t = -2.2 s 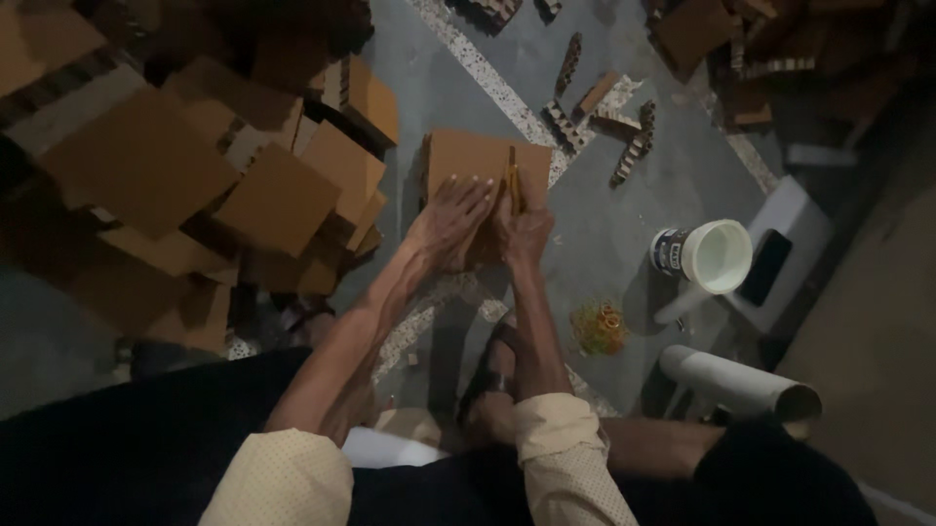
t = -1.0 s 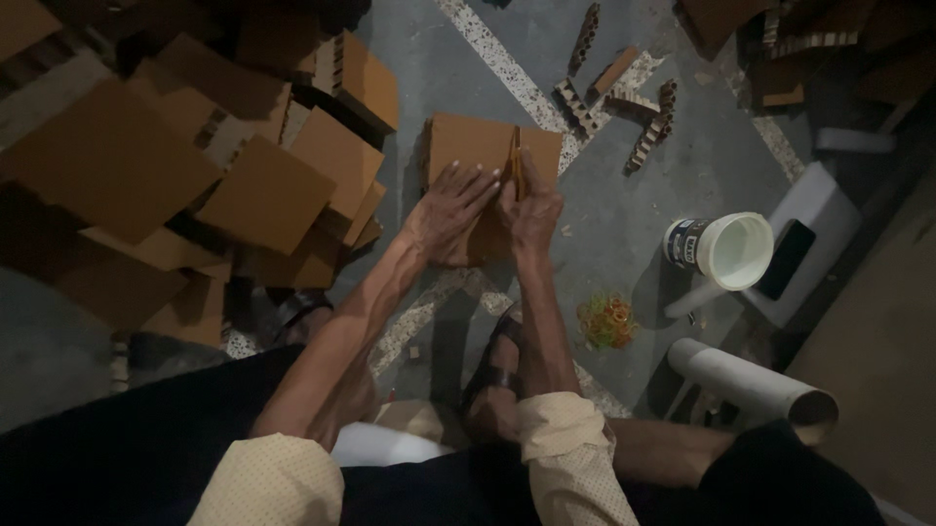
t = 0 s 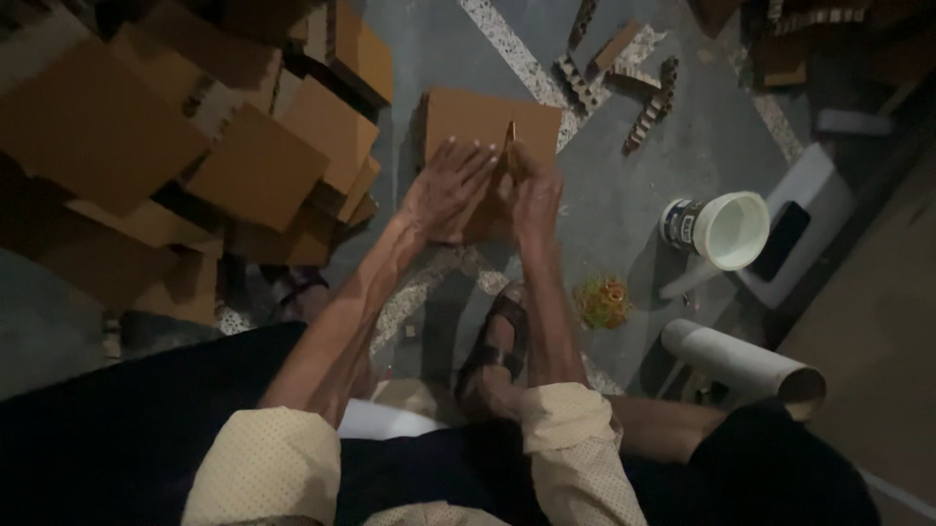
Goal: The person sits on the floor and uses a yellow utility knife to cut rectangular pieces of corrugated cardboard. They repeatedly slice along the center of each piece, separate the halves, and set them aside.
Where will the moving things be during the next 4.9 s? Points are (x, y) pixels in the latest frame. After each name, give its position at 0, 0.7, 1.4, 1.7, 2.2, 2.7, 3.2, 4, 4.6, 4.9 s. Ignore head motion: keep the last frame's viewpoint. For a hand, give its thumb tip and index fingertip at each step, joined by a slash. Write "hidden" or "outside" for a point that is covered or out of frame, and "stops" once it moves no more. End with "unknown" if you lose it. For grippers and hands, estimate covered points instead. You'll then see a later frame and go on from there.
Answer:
yellow utility knife: (513, 158) (506, 203) (502, 247) (500, 265) (523, 228) (519, 135) (518, 121) (490, 278) (545, 274) (529, 280)
brown honeycomb cardboard piece: (484, 203) (484, 203) (484, 203) (484, 203) (484, 203) (484, 203) (484, 203) (484, 203) (510, 205) (504, 228)
left hand: (454, 238)/(487, 166) (473, 234)/(488, 160) (466, 235)/(484, 162) (470, 227)/(486, 160) (456, 205)/(490, 159) (473, 189)/(494, 152) (462, 210)/(488, 148) (468, 233)/(486, 151) (496, 249)/(500, 161) (519, 197)/(508, 192)
right hand: (532, 157)/(517, 147) (504, 222)/(511, 190) (499, 268)/(505, 231) (497, 275)/(500, 246) (517, 246)/(530, 219) (513, 147)/(528, 124) (519, 126)/(521, 105) (488, 284)/(502, 269) (569, 228)/(549, 241) (541, 221)/(533, 231)

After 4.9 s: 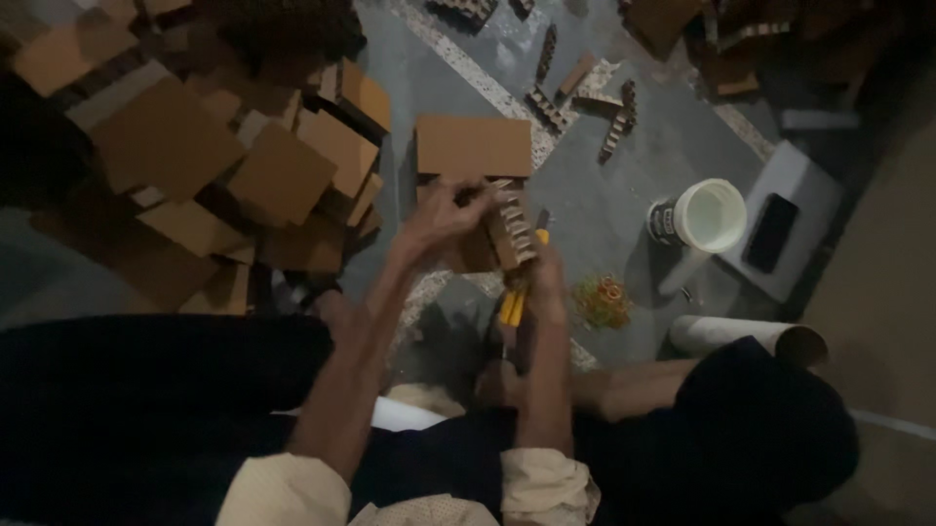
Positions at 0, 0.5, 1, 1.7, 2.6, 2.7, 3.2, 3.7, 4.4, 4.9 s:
yellow utility knife: (524, 281) (516, 242) (576, 236) (511, 261) (559, 218) (551, 228) (555, 209) (606, 232) (531, 225) (542, 202)
brown honeycomb cardboard piece: (494, 229) (465, 264) (449, 270) (136, 86) (171, 139) stops
brown honeycomb cardboard piece: hidden (481, 205) (481, 205) (481, 205) (507, 174) (505, 185) (484, 210) (463, 225) (155, 58) (143, 57)
brown honeycomb cardboard piece: hidden hidden hidden hidden hidden hidden hidden (478, 189) (478, 189) (464, 203)
narrow cardboard offcut strip: hidden hidden hidden hidden hidden hidden hidden (591, 222) (500, 125) (440, 60)
left hand: (502, 196)/(494, 196) (488, 235)/(470, 230) (448, 248)/(443, 223) (205, 154)/(66, 144) (482, 207)/(474, 129) (494, 190)/(481, 145) (507, 175)/(485, 176) (466, 216)/(463, 183) (192, 128)/(106, 80) (430, 199)/(394, 185)
right hand: (529, 225)/(524, 236) (491, 228)/(503, 217) (570, 217)/(558, 240) (497, 229)/(504, 232) (567, 184)/(552, 199) (565, 191)/(546, 201) (530, 195)/(533, 192) (608, 197)/(586, 211) (516, 228)/(528, 252) (517, 199)/(533, 206)

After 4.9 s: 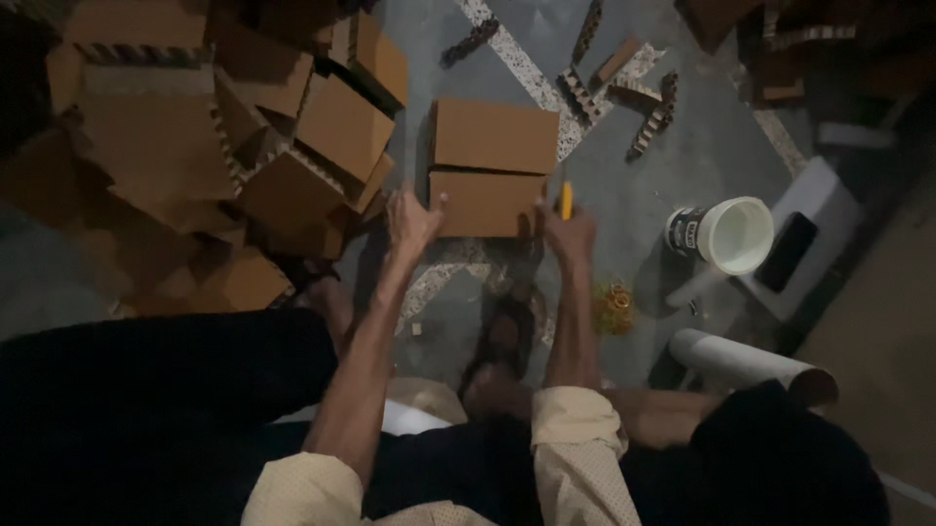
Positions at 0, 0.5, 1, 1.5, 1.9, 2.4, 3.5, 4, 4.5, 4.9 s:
yellow utility knife: (566, 203) (564, 207) (571, 222) (553, 218) (554, 218) (554, 220) (570, 177) (569, 176) (567, 175) (576, 173)
left hand: (448, 192)/(410, 172) (451, 195)/(427, 171) (456, 205)/(433, 168) (462, 203)/(446, 156) (469, 134)/(459, 87) (463, 156)/(477, 117) (484, 183)/(427, 131) (481, 181)/(429, 133) (475, 213)/(466, 142) (475, 226)/(473, 147)
right hand: (540, 199)/(555, 205) (546, 203)/(555, 208) (553, 210)/(556, 207) (534, 212)/(553, 207) (531, 211)/(552, 204) (532, 212)/(549, 208) (535, 180)/(560, 168) (534, 177)/(557, 172) (536, 180)/(558, 173) (553, 178)/(566, 163)

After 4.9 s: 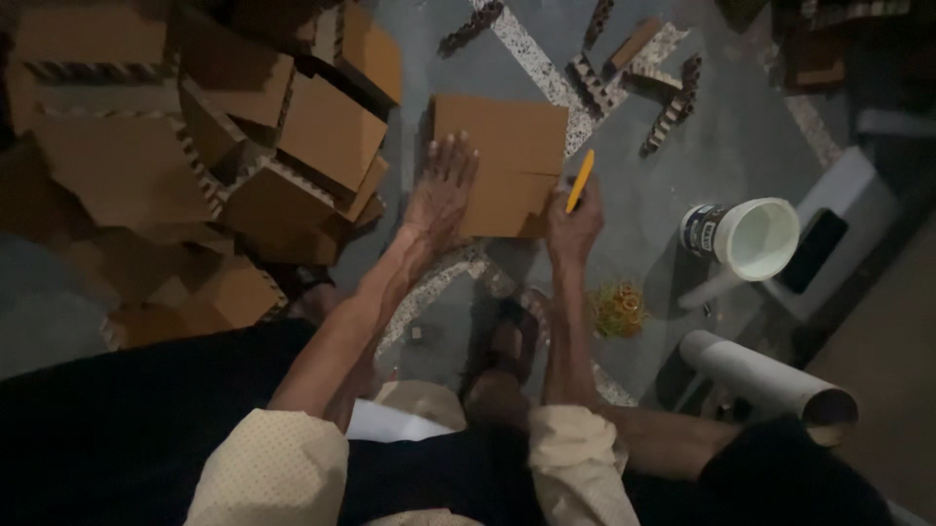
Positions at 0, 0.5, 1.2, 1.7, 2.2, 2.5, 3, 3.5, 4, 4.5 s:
yellow utility knife: (581, 181) (510, 147) (512, 149) (499, 255) (504, 298) (528, 205) (526, 163) (526, 156) stops
left hand: (473, 234)/(471, 152) (458, 231)/(476, 157) (460, 232)/(477, 155) (467, 200)/(475, 152) (484, 240)/(499, 169) (470, 235)/(500, 176) (474, 229)/(505, 173) (476, 241)/(506, 170) (478, 224)/(507, 170) (479, 228)/(503, 171)
right hand: (555, 186)/(571, 170) (513, 159)/(514, 140) (515, 164)/(516, 136) (496, 278)/(501, 248) (500, 300)/(507, 283) (522, 214)/(539, 187) (520, 172)/(536, 143) (521, 170)/(535, 139) (523, 169)/(535, 139) (522, 163)/(531, 134)

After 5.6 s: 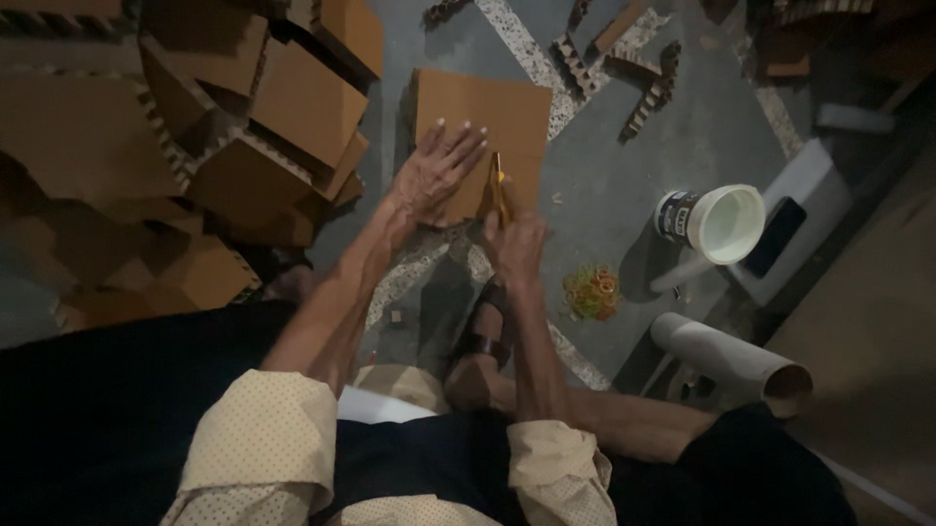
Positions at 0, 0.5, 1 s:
yellow utility knife: (500, 191) (494, 231) (496, 249)
left hand: (450, 200)/(483, 141) (452, 221)/(480, 143) (449, 195)/(483, 141)
right hand: (499, 213)/(505, 181) (492, 251)/(502, 219) (495, 261)/(494, 244)

